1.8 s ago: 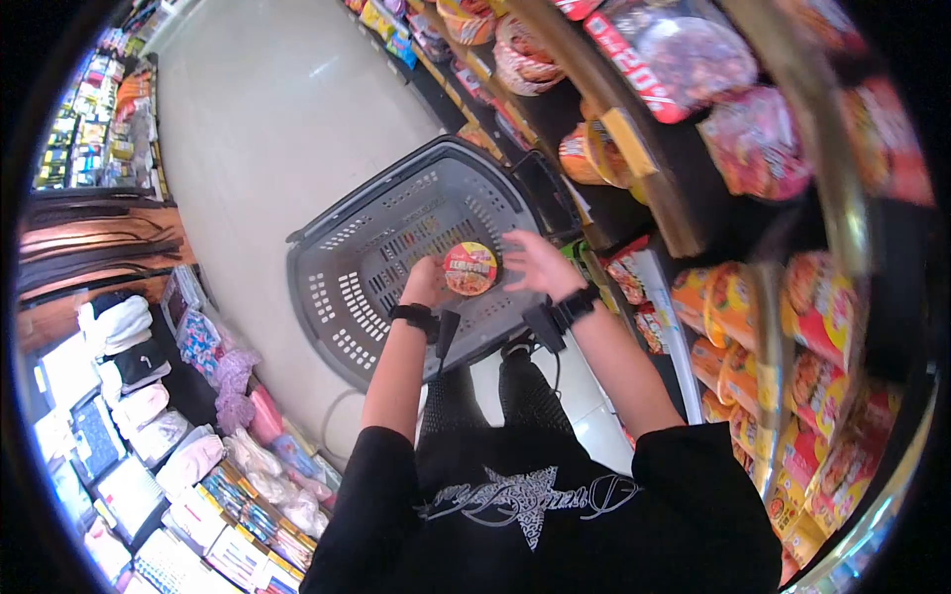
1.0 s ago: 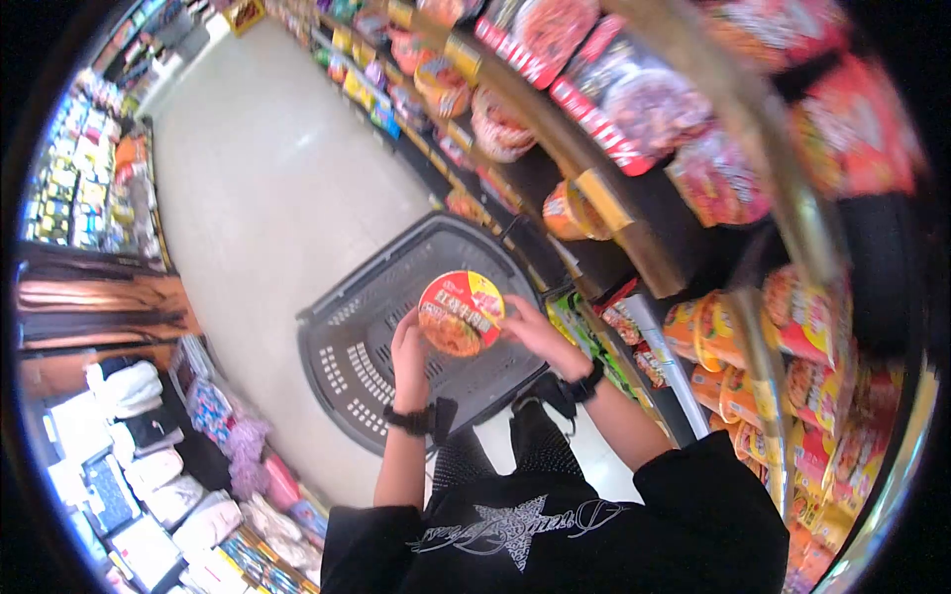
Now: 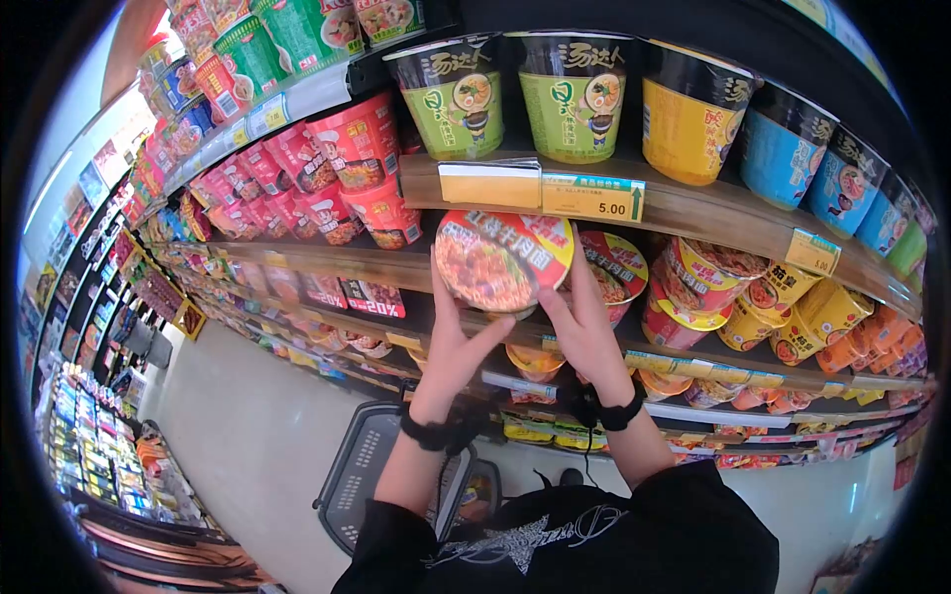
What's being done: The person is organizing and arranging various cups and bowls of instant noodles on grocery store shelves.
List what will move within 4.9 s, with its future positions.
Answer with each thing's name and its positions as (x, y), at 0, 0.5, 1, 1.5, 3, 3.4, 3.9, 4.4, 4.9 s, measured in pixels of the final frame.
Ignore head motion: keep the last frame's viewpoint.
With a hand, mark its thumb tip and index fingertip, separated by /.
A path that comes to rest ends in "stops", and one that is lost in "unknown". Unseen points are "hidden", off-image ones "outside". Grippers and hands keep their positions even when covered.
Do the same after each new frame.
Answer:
red braised beef noodle bowl: (504, 258) (492, 241) (490, 240) (489, 240) (497, 233) stops
red braised beef noodle bowl: (707, 273) (707, 273) (642, 261) (597, 241) stops
left hand: (510, 320)/(442, 249) (506, 261)/(442, 214) (516, 263)/(449, 220) (502, 267)/(442, 223) (460, 502)/(447, 473) (453, 529)/(440, 505) (466, 446)/(450, 415) (510, 351)/(490, 322) (506, 352)/(489, 324)
right hand: (538, 291)/(570, 231) (673, 312)/(734, 293) (625, 282)/(708, 240) (744, 217)/(725, 214) (657, 361)/(637, 384) (550, 366)/(555, 359) (551, 358)/(553, 340) (542, 341)/(537, 337) (529, 350)/(530, 345)

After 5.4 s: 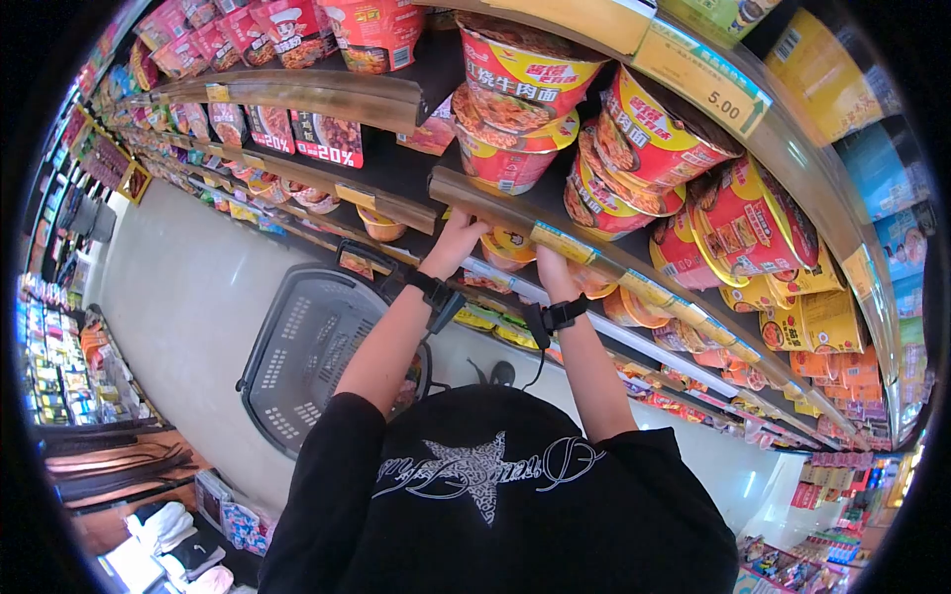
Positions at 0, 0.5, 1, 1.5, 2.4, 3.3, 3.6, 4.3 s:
orange pork rib noodle bowl: (508, 238) (500, 232) (500, 236) (495, 250) (465, 288) (437, 315) (421, 326) (383, 363)
orange pork rib noodle bowl: (505, 257) (505, 257) (505, 257) (505, 257) (505, 257) (505, 257) (505, 257) (482, 258)
left hand: (492, 224)/(486, 191) (490, 237)/(480, 199) (489, 247)/(480, 201) (456, 274)/(468, 224) (417, 274)/(454, 281) (389, 313)/(423, 301) (378, 322)/(407, 308) (352, 358)/(371, 349)
right hand: (529, 227)/(530, 220) (502, 267)/(529, 235) (499, 264)/(528, 230) (485, 289)/(544, 247) (510, 289)/(513, 270) (473, 318)/(472, 278) (496, 276)/(484, 274) (525, 256)/(531, 269)

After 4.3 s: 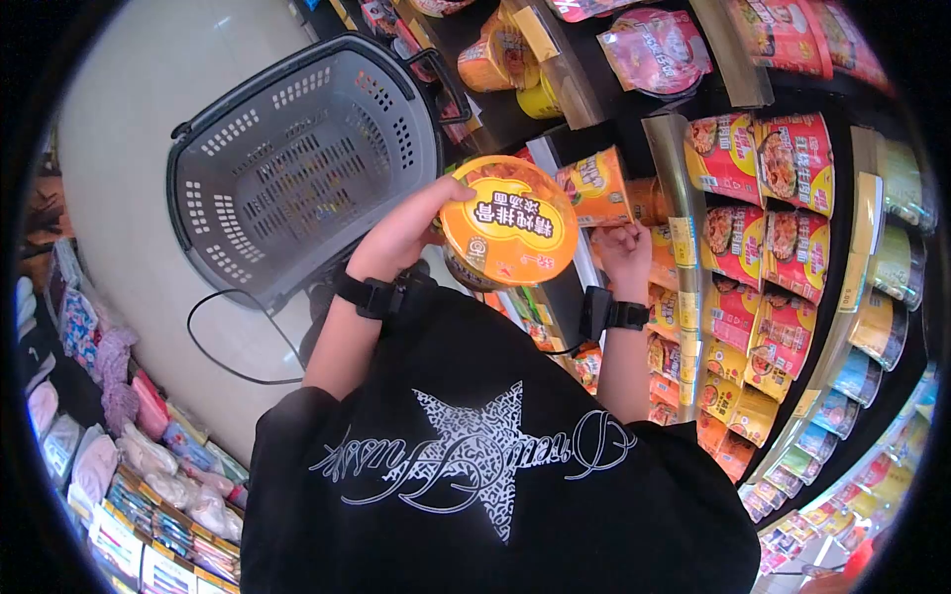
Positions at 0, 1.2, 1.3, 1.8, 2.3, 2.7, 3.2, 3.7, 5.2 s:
orange pork rib noodle bowl: (505, 221) (493, 217) (492, 217) (551, 213) (632, 188) (671, 182) (666, 187) (704, 229) (704, 229)
orange pork rib noodle bowl: (597, 189) (599, 166) (599, 166) (615, 160) (627, 148) hidden hidden hidden hidden
orange pork rib noodle bowl: (651, 262) (651, 262) (651, 262) (651, 262) (651, 262) (651, 262) (651, 262) (642, 259) (628, 178)
left hand: (464, 187)/(478, 191) (457, 198)/(468, 194) (457, 197)/(468, 192) (504, 194)/(506, 200) (582, 170)/(571, 155) (613, 159)/(611, 142) (607, 154)/(590, 159) (639, 200)/(629, 192) (630, 196)/(638, 144)
right hand: (635, 220)/(636, 233) (601, 178)/(638, 161) (602, 179)/(637, 161) (602, 185)/(624, 162) (619, 174)/(617, 166) (631, 239)/(614, 225) (664, 288)/(651, 285) (665, 289)/(662, 282) (644, 210)/(638, 200)

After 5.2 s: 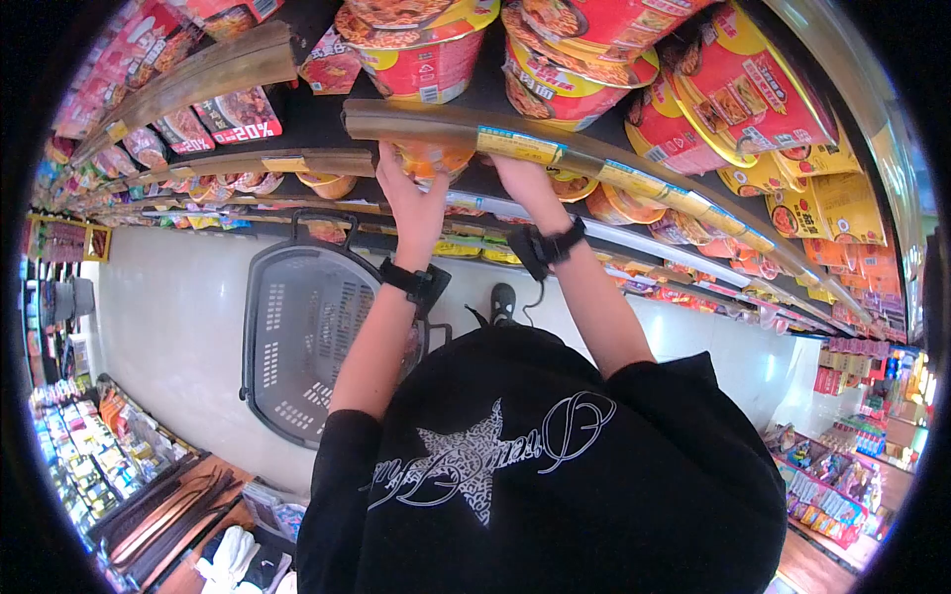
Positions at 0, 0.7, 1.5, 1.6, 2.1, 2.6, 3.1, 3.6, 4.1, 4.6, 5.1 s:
orange pork rib noodle bowl: (571, 184) (545, 177) (531, 217) (532, 216) (532, 217) (518, 218) (516, 236) (498, 264) (489, 268) (490, 268) (481, 271)
left hand: (442, 172)/(387, 140) (502, 215)/(492, 187) (482, 231)/(485, 208) (483, 231)/(487, 207) (489, 223)/(492, 202) (510, 237)/(474, 197) (463, 253)/(465, 220) (429, 293)/(437, 259) (428, 293)/(430, 260) (438, 289)/(438, 258) (436, 290)/(434, 260)
right hand: (484, 149)/(484, 139) (567, 167)/(571, 163) (566, 189)/(556, 190) (566, 189)/(556, 191) (567, 195)/(553, 195) (547, 201)/(550, 177) (554, 150)/(558, 150) (534, 119)/(554, 95) (572, 71)/(578, 58) (562, 94)/(573, 73) (568, 89)/(581, 69)

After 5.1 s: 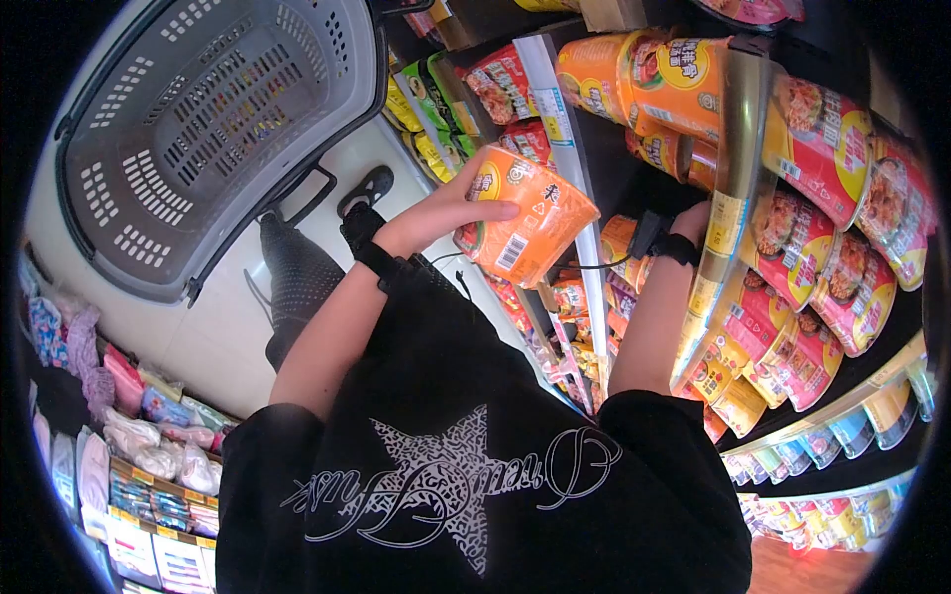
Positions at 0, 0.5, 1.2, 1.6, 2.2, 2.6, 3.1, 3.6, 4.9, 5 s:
orange pork rib noodle bowl: (530, 215) (636, 195) (646, 190) (621, 191) stops
left hand: (513, 209)/(496, 152) (629, 241)/(620, 123) (622, 207)/(660, 152) (602, 216)/(639, 174) (581, 234)/(612, 209) (674, 196)/(676, 176) (657, 143)/(652, 126) (654, 160)/(655, 145) (638, 183)/(666, 166) (645, 202)/(676, 185)
right hand: (719, 189)/(732, 189) (669, 225)/(670, 212) (647, 233)/(649, 222) (689, 203)/(695, 203) (680, 192)/(679, 188) (684, 203)/(681, 195) (686, 200)/(681, 190) (673, 211)/(668, 199) (689, 269)/(690, 250) (683, 274)/(685, 258)

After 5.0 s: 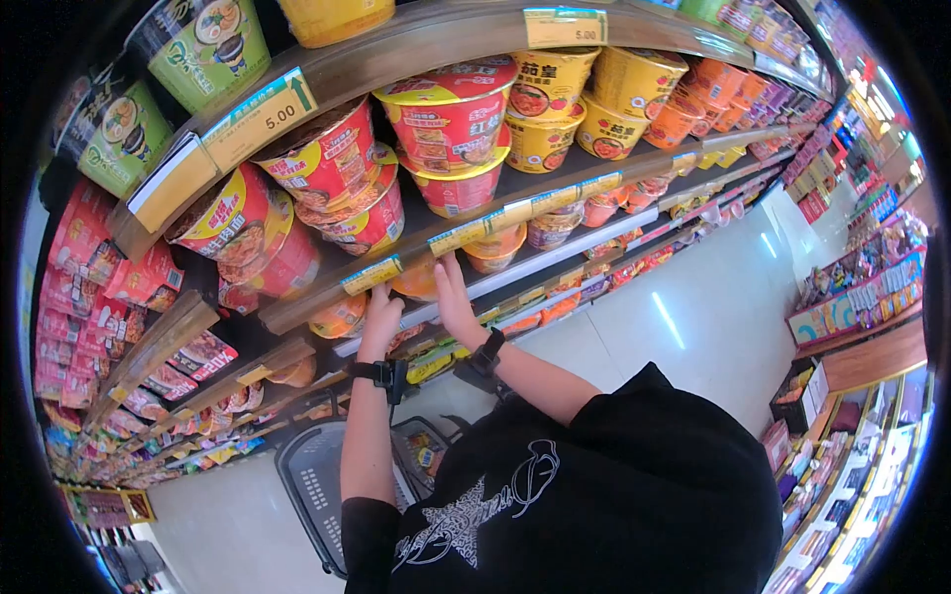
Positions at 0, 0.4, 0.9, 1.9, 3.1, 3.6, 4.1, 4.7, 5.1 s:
coral-orange noodle bowl with pictured lid: hidden hidden (659, 184) (659, 183) (656, 185) (671, 184) (683, 178) (700, 222) (722, 231)
left hand: (399, 305)/(389, 268) (435, 360)/(440, 350) (547, 305)/(549, 301) (606, 289)/(604, 280) (672, 183)/(654, 172) (669, 171)/(668, 174) (668, 171)/(661, 170) (682, 205)/(677, 209) (721, 258)/(733, 223)
right hand: (440, 268)/(441, 249) (542, 312)/(538, 306) (655, 180)/(676, 171) (683, 166)/(676, 159) (676, 155)/(657, 153) (679, 162)/(678, 166) (698, 177)/(699, 187) (722, 239)/(725, 253) (750, 241)/(722, 229)

